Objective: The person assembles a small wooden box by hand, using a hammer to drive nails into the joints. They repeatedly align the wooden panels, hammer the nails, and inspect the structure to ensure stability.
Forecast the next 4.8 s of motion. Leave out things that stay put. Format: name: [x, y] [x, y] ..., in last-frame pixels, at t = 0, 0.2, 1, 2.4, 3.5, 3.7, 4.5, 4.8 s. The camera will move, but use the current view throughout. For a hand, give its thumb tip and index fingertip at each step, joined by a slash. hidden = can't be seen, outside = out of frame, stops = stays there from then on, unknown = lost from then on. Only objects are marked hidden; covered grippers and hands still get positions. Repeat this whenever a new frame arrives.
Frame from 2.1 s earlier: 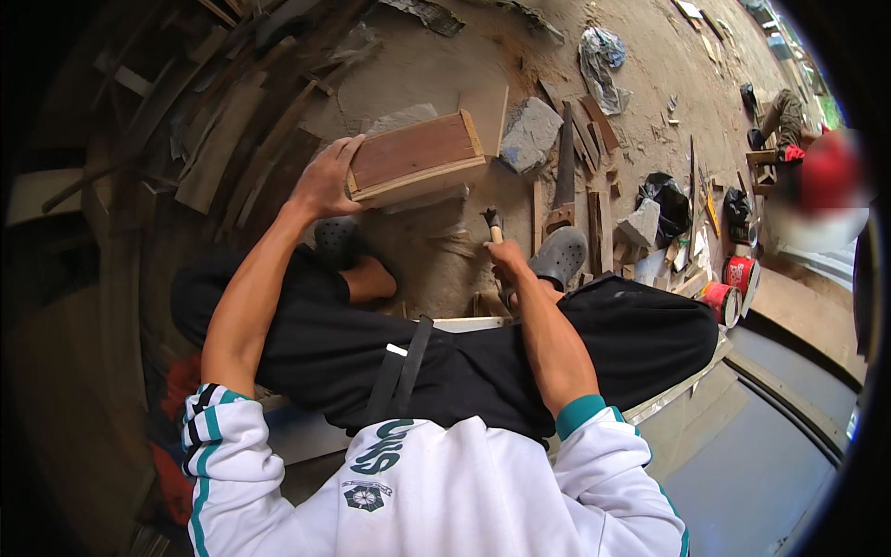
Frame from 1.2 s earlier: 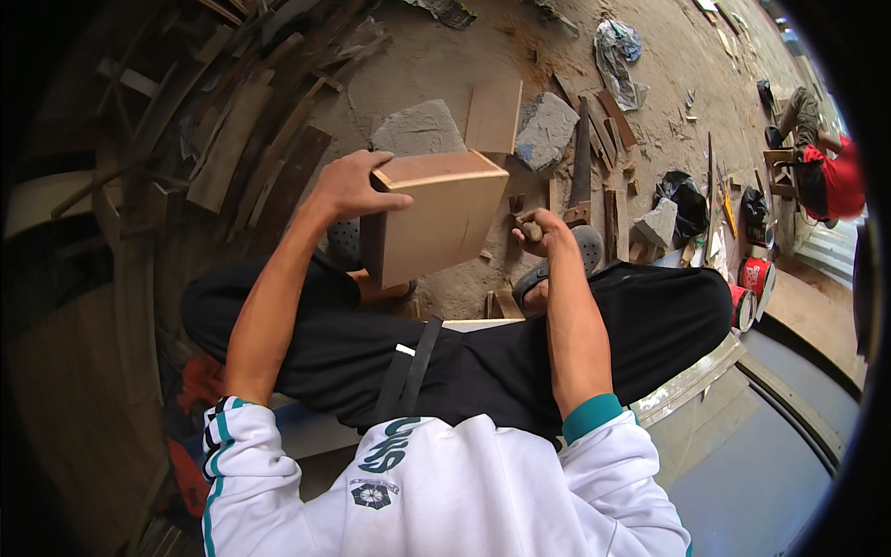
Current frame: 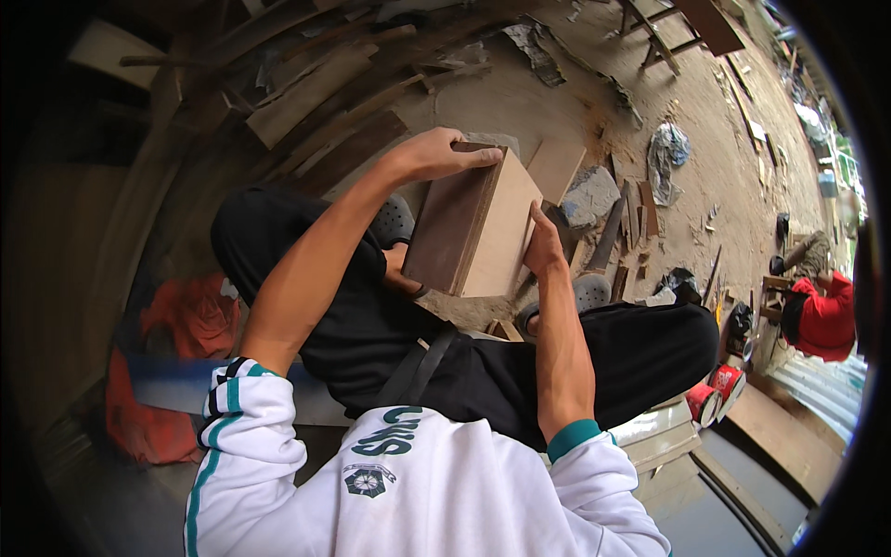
small wooden box: [473, 223] [468, 210] [462, 210] [469, 152] [509, 182] [502, 176] [506, 165] [500, 165]
left hand: [504, 161]/[466, 156] [491, 138]/[450, 129] [493, 160]/[479, 144] [451, 161]/[428, 153] [508, 141]/[503, 126] [495, 135]/[487, 110] [464, 182]/[453, 181] [457, 182]/[448, 180]
right hand: [536, 201]/[512, 199] [524, 194]/[502, 196] [484, 236]/[486, 248] [514, 188]/[521, 175] [480, 227]/[483, 237] [476, 219]/[471, 230] [476, 209]/[477, 221] [540, 202]/[538, 215]

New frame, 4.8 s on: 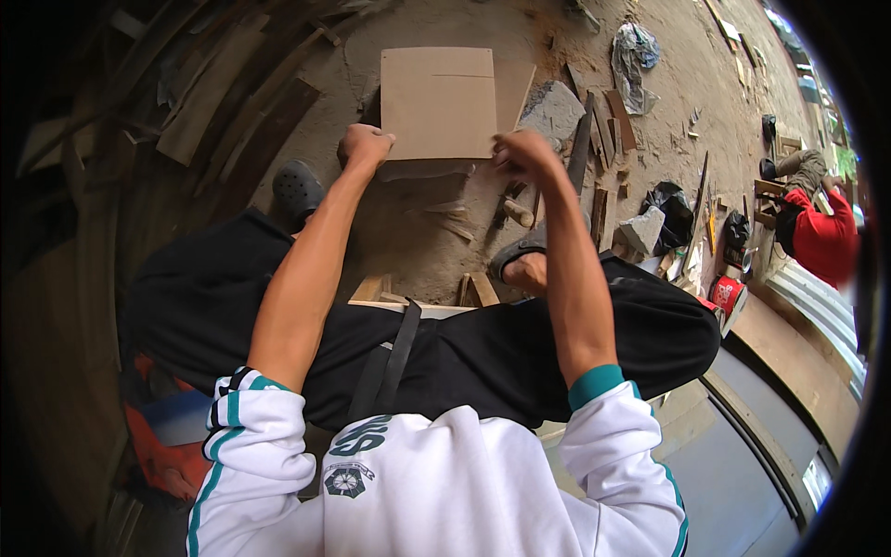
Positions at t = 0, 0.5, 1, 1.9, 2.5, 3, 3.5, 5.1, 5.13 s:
left hand: [391, 138]/[381, 138] [386, 145]/[381, 147] [385, 139]/[378, 148] [403, 134]/[396, 134] [405, 136]/[402, 140] [413, 154]/[402, 135] [411, 153]/[398, 158] [397, 150]/[390, 142] [395, 150]/[389, 142]
right hand: [492, 140]/[492, 154] [553, 123]/[557, 118] [547, 125]/[551, 123] [478, 131]/[482, 117] [415, 137]/[414, 130] [416, 143]/[413, 136] [408, 144]/[405, 139] [412, 151]/[397, 140] [413, 151]/[396, 140]

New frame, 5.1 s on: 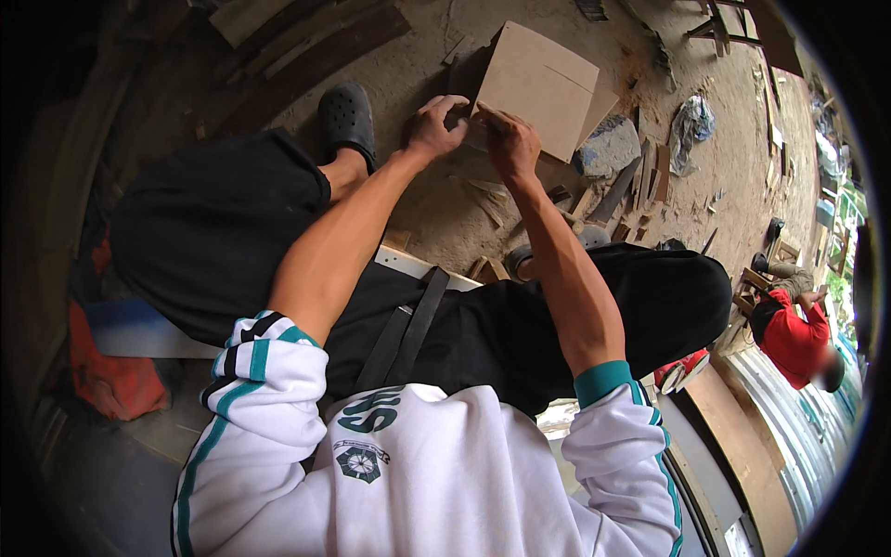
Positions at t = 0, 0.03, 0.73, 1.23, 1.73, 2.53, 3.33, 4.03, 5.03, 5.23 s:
claw hammer with wooden handle: hidden hidden hidden [553, 202] [526, 196] [527, 134] [506, 136] stops
right hand: [489, 122]/[478, 106] [489, 123]/[478, 106] [518, 133]/[516, 118] [535, 210]/[540, 205] [525, 219]/[536, 219] [510, 149]/[525, 141] [491, 160]/[507, 132] [489, 156]/[506, 129] [499, 164]/[512, 144] [496, 162]/[509, 140]

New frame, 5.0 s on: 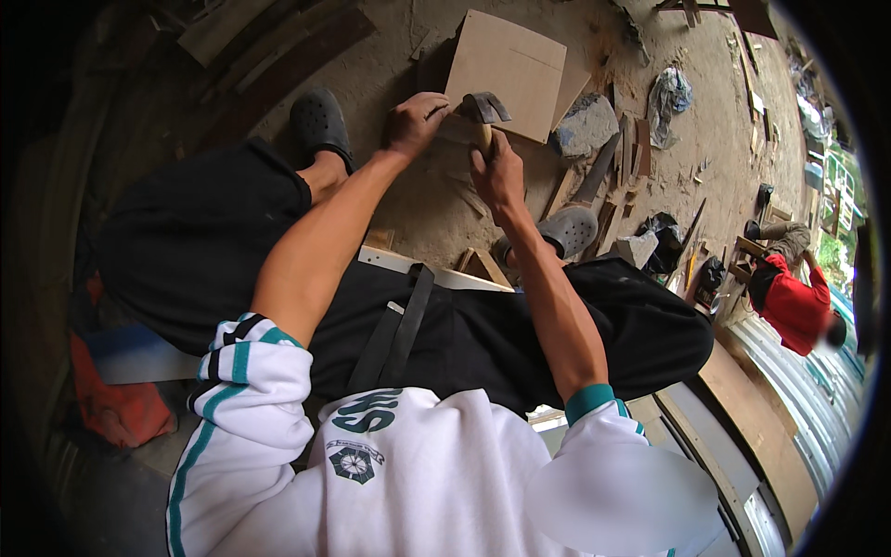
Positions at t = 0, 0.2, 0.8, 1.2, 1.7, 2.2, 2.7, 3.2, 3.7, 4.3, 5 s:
claw hammer with wooden handle: [484, 125] [481, 124] [484, 124] [485, 127] [489, 114] [486, 116] [480, 118] [479, 120] [514, 122] [493, 131] [470, 132]
left hand: [448, 108]/[446, 101] [445, 109]/[443, 103] [446, 109]/[444, 103] [448, 108]/[446, 103] [455, 106]/[447, 101] [445, 99]/[436, 97] [446, 99]/[439, 95] [446, 101]/[440, 96] [445, 89]/[436, 79] [491, 67]/[458, 59] [490, 64]/[457, 61]
right hand: [474, 152]/[485, 131] [470, 150]/[481, 127] [467, 147]/[482, 122] [469, 150]/[481, 130] [476, 140]/[489, 125] [473, 140]/[487, 128] [464, 140]/[480, 126] [460, 144]/[477, 111] [496, 136]/[506, 130] [473, 148]/[486, 138] [464, 156]/[474, 141]

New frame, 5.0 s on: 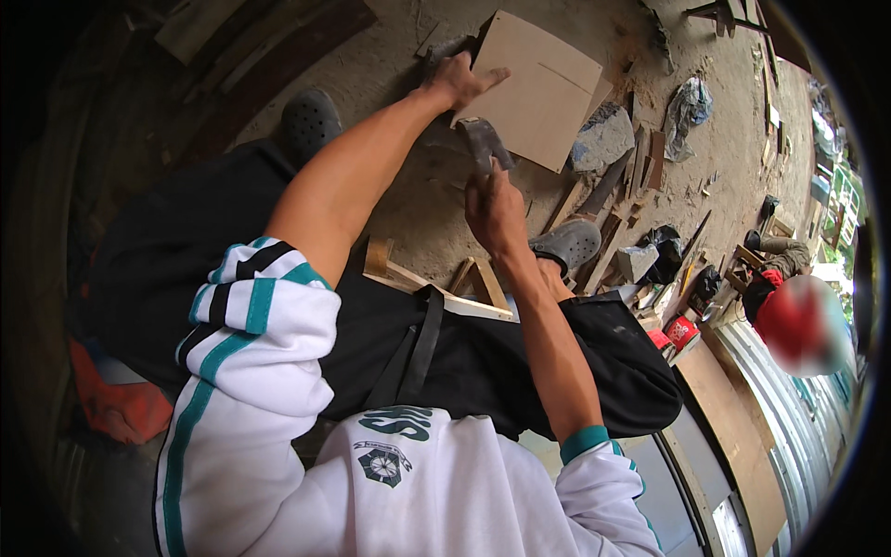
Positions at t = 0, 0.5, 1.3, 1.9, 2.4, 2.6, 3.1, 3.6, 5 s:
claw hammer with wooden handle: [484, 157] [510, 165] [497, 163] [493, 161] [523, 170] [489, 164] [516, 163] [491, 154] [507, 166]
right hand: [476, 184]/[488, 166] [485, 178]/[492, 176] [469, 171]/[473, 173] [475, 181]/[483, 170] [497, 174]/[495, 179] [470, 172]/[471, 181] [489, 171]/[495, 174] [475, 185]/[491, 165] [488, 182]/[500, 170]

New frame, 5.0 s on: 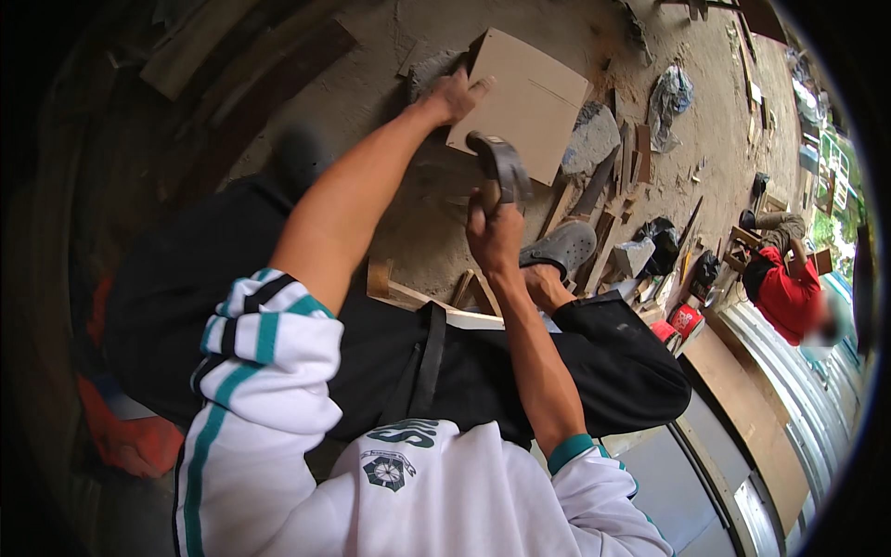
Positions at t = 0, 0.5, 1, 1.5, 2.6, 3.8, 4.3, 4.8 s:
small wooden box: [518, 106] [508, 110] [456, 86] [425, 105] [464, 119] [456, 100] [454, 101] [463, 99]
claw hammer with wooden handle: [496, 180] [555, 208] [572, 122] [502, 36] [557, 163] [558, 194] [560, 195] [565, 209]
left hand: [495, 83]/[458, 72] [535, 60]/[505, 18] [439, 34]/[386, 48] [400, 132]/[365, 147] [435, 132]/[394, 119] [522, 121]/[530, 93] [517, 114]/[527, 93] [512, 112]/[516, 101]
right hand: [479, 197]/[489, 184] [537, 193]/[538, 198] [544, 113]/[544, 113] [481, 48]/[488, 55] [535, 158]/[531, 153] [537, 200]/[551, 195] [541, 198]/[550, 191] [541, 216]/[549, 221]

